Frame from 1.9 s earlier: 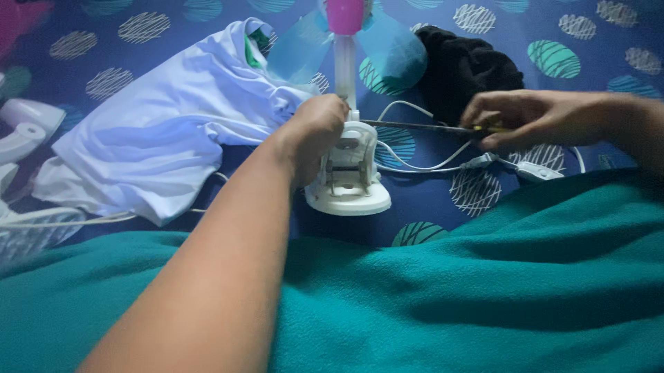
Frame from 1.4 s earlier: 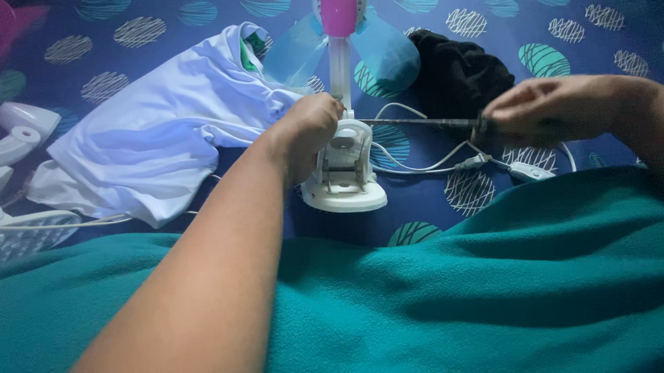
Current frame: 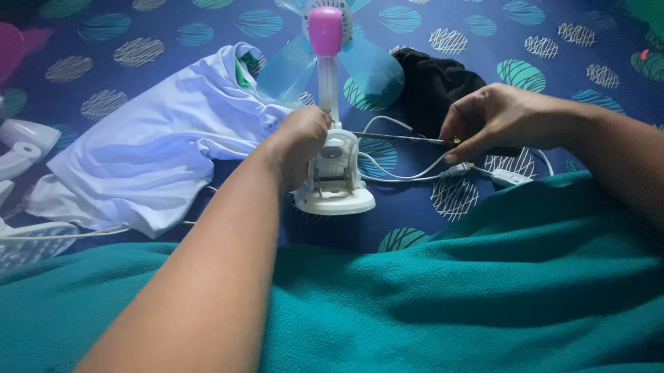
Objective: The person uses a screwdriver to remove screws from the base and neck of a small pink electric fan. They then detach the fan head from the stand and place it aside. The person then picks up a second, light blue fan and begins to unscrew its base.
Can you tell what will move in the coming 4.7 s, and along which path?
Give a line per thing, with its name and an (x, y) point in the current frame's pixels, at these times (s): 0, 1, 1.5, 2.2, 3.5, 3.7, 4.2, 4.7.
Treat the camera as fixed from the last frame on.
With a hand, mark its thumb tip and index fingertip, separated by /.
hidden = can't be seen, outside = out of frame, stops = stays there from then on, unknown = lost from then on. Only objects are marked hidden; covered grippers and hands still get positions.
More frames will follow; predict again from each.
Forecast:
long screwdriver with black and yellow handle: (431, 141) (440, 130) (443, 137) (438, 134) (436, 136) (435, 130) (443, 137) (432, 126)
right hand: (449, 160)/(445, 145) (477, 141)/(458, 119) (472, 124)/(471, 141) (468, 144)/(457, 136) (449, 143)/(452, 136) (446, 149)/(442, 128) (452, 122)/(440, 133) (445, 144)/(446, 129)

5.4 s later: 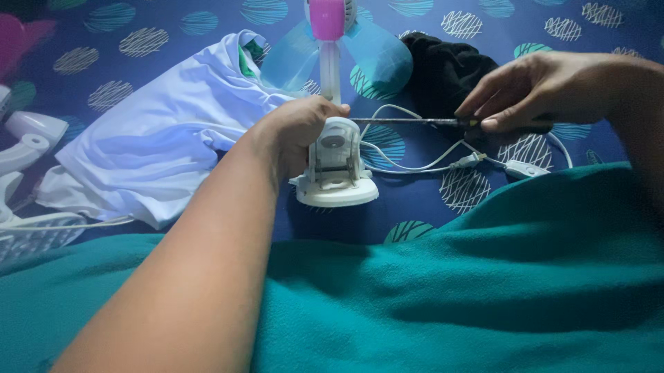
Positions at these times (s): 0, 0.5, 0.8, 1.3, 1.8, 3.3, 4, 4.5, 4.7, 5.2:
left hand: (349, 109)/(349, 121) (347, 108)/(347, 118) (348, 109)/(347, 121) (349, 108)/(351, 119) (346, 108)/(344, 119) (331, 95)/(343, 112) (315, 120)/(314, 119) (324, 125)/(323, 129) stops
right hand: (485, 125)/(468, 113) (482, 107)/(467, 119) (469, 128)/(476, 127) (478, 102)/(469, 116) (471, 131)/(450, 108) (473, 118)/(477, 124) (485, 106)/(480, 123) (489, 110)/(490, 131) (488, 115)/(490, 131) (486, 124)/(484, 145)

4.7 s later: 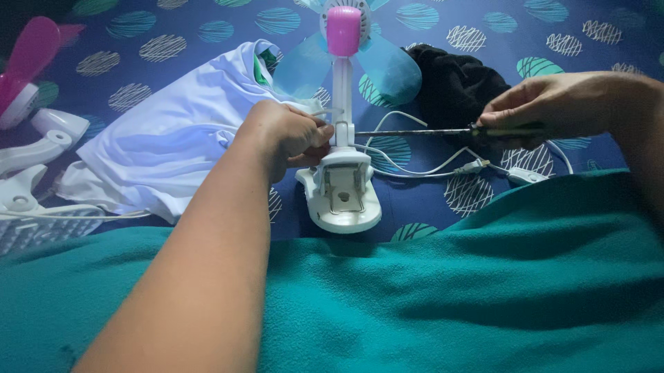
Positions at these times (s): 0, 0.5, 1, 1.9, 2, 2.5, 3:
long screwdriver with black and yellow handle: (454, 132) (460, 131) (455, 134) (448, 143) (447, 143) (445, 148) (446, 149)
left hand: (333, 131)/(331, 132) (334, 130)/(332, 133) (335, 129)/(336, 137) (327, 140)/(333, 148) (326, 139)/(333, 149) (320, 138)/(320, 143) (288, 141)/(297, 136)
right hand: (492, 122)/(493, 137) (489, 129)/(488, 151) (479, 151)/(477, 134) (476, 142)/(463, 137) (474, 142)/(462, 137) (474, 147)/(464, 140) (479, 164)/(478, 159)

